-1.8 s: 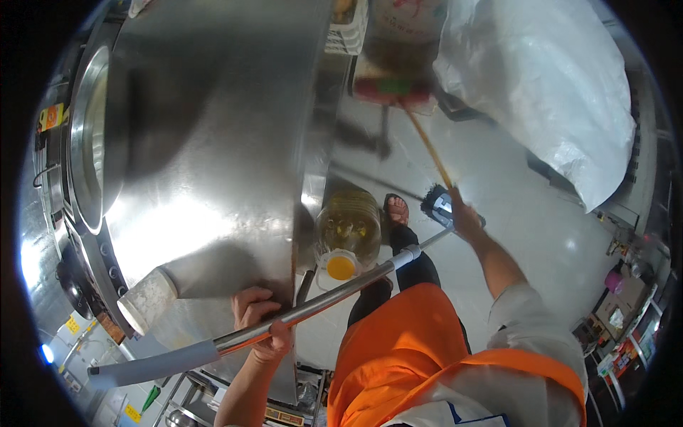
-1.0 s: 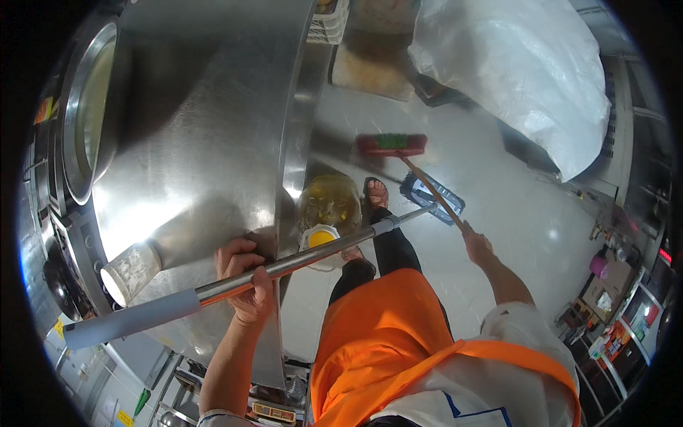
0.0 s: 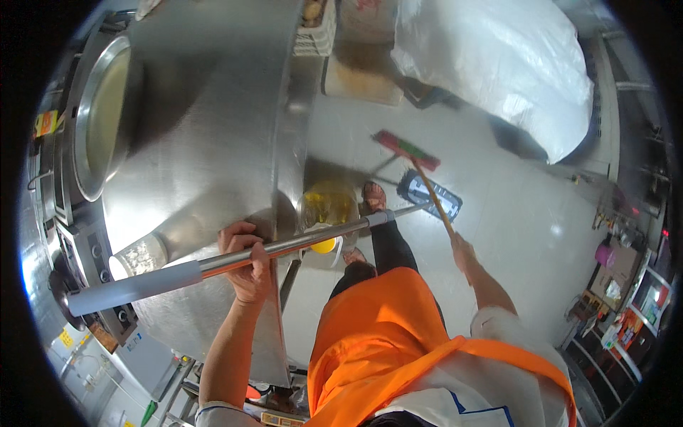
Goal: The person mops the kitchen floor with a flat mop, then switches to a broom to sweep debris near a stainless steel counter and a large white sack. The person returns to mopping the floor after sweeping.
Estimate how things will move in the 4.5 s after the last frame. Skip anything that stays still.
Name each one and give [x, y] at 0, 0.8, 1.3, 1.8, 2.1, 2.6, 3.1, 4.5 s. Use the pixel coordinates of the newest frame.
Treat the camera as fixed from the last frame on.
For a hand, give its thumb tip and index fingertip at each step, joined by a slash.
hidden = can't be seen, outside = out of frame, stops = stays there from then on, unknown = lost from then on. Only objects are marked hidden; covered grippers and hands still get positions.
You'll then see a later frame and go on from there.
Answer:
flat mop with steel pole: [326, 234] [304, 210] [317, 304] [350, 395] [323, 396] [320, 356] [295, 347] [324, 393]
red and green broom with yellow handle: [431, 192] [435, 192] [474, 268] [448, 295] [409, 325] [259, 403] [160, 366] [75, 312]
left hand: [259, 245]/[257, 243] [294, 202]/[289, 202] [309, 299]/[311, 285] [322, 407]/[316, 391] [286, 407]/[293, 388] [304, 365]/[313, 355] [291, 359]/[293, 344] [312, 410]/[312, 403]
right hand: [453, 240]/[453, 236] [477, 232]/[475, 233] [481, 265]/[484, 267] [476, 255]/[482, 262] [450, 280]/[447, 283] [302, 372]/[301, 377] [179, 327]/[181, 330] [362, 364]/[361, 357]

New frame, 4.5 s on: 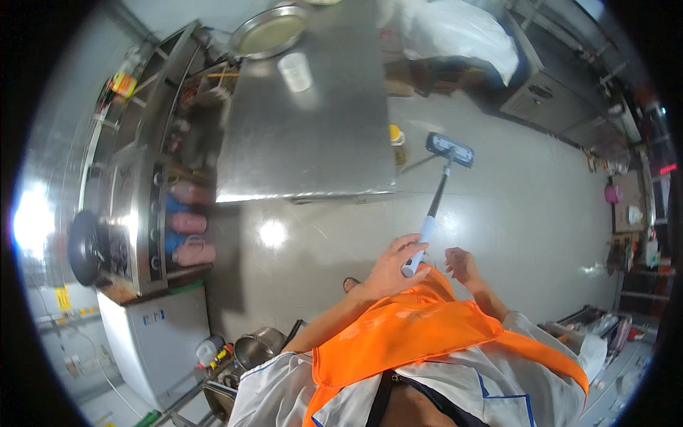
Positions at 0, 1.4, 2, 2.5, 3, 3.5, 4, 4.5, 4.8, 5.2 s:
flat mop with steel pole: [437, 200] [443, 98] [442, 89] [459, 91] [513, 108] [506, 121] [498, 122] [496, 120] [497, 122] [492, 118]
cooking oil jug with yellow cap: [396, 144] [396, 144] [396, 144] [396, 144] [396, 144] [384, 163] [386, 141] [388, 85] [384, 67] [388, 71]
left hand: [425, 268]/[424, 246] [503, 40]/[492, 53] [510, 42]/[508, 55] [512, 37]/[512, 49] [445, 108]/[435, 115] [381, 173]/[381, 188] [379, 138]/[384, 143] [385, 79]/[387, 86] [391, 58]/[393, 64] [452, 86]/[450, 86]
right hand: [450, 252]/[446, 254] [421, 114]/[423, 117] [400, 110]/[402, 113] [428, 112]/[430, 116] [497, 106]/[496, 108] [511, 120]/[514, 125] [509, 123]/[508, 127] [506, 120]/[506, 126] [510, 121]/[509, 127] [500, 118]/[499, 124]

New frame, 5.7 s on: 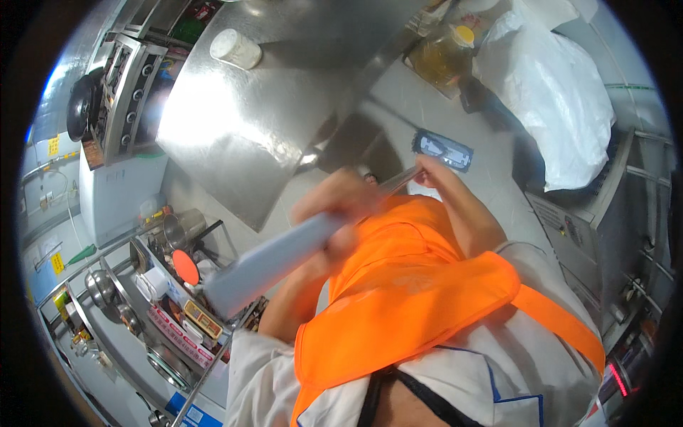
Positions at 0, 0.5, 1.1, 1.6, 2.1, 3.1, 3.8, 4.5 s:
flat mop with steel pole: [393, 184] [378, 266] [406, 282] [386, 260] [355, 230] [349, 248] [291, 311] [408, 227]
left hand: [357, 236]/[363, 216] [344, 372]/[337, 371] [376, 415]/[367, 414] outside/[300, 421] [328, 359]/[328, 362] [300, 378]/[307, 376] [201, 397]/[207, 395] [360, 324]/[362, 322]
right hand: [414, 161]/[413, 161] [396, 210]/[398, 211] [424, 209]/[426, 212] [412, 185]/[412, 185] [365, 153]/[366, 151] [358, 181]/[363, 178] [307, 272]/[321, 265] [428, 166]/[429, 166]

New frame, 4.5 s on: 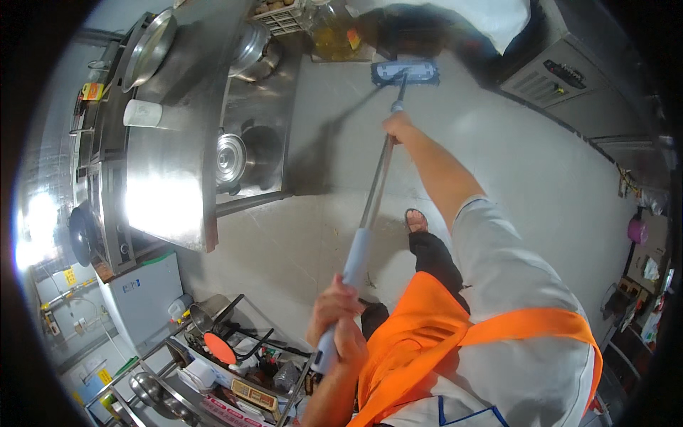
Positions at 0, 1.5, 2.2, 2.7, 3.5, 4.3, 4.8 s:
flat mop with steel pole: [379, 179] [418, 204] [369, 283] [324, 302] [308, 333] [452, 226] [334, 286]
left hand: [346, 314]/[349, 310] [310, 376]/[323, 373] [241, 396]/[242, 395] outside outside [355, 343]/[360, 344] [160, 347]/[170, 349]
right hand: [383, 124]/[385, 123] [416, 152]/[439, 144] [400, 228]/[419, 225] [350, 249]/[379, 237] [328, 284]/[350, 275] [464, 174]/[486, 172] [362, 247]/[392, 250]

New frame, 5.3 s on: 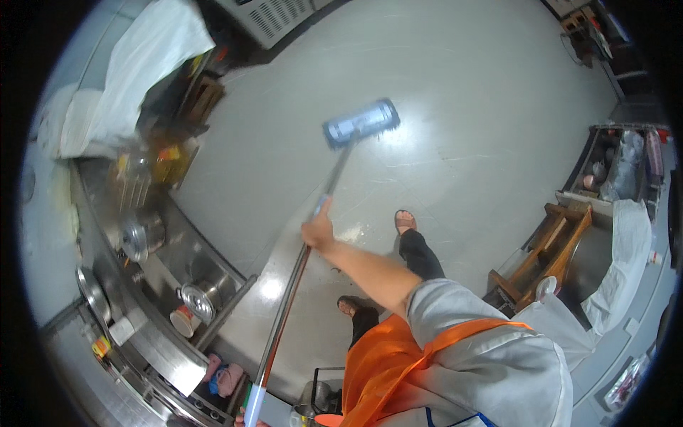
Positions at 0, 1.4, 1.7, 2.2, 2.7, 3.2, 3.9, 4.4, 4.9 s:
flat mop with steel pole: [300, 267] [276, 302] [302, 181] [381, 145] [305, 299] [338, 228] [468, 171] [338, 296] [322, 301]
left hand: [241, 418]/[239, 416] [194, 423]/[190, 405] [231, 349]/[235, 321] [346, 293]/[353, 291] outside/[225, 424] [221, 377]/[226, 364] [423, 281]/[424, 278] [226, 415]/[222, 403] [216, 424]/[214, 409]
right hand: [303, 224]/[335, 198] [288, 261]/[318, 241] [314, 129]/[327, 114] [388, 102]/[389, 102] [327, 246]/[345, 227] [347, 190]/[378, 172] [470, 135]/[471, 134] [365, 251]/[368, 247] [331, 256]/[367, 247]

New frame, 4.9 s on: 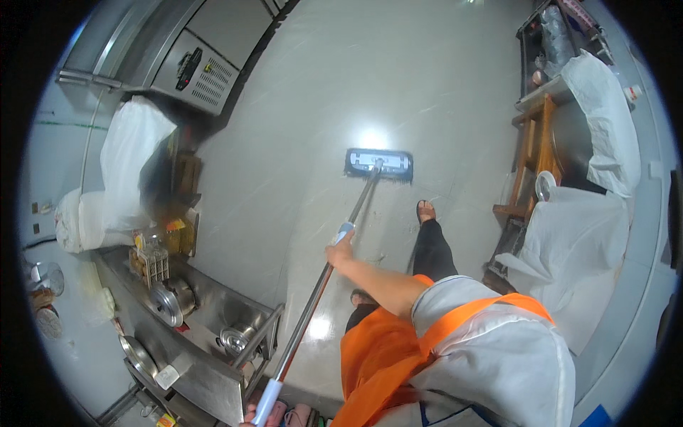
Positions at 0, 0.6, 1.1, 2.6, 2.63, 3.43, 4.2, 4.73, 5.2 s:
flat mop with steel pole: [322, 282] [421, 153] [368, 283] [349, 351] [349, 347] [354, 320] [337, 255] [373, 203] [404, 338]
left hand: outside/[250, 415] [398, 262]/[389, 260] [276, 396]/[272, 388] outside outside outside [296, 418]/[300, 414] [371, 350]/[377, 357] outside
right hand: [326, 248]/[356, 230] [420, 118]/[438, 114] [395, 235]/[394, 234] [363, 278]/[371, 271] [366, 270]/[372, 264] [365, 267]/[370, 262] [353, 177]/[354, 178] [363, 156]/[364, 156] [372, 276]/[375, 273]

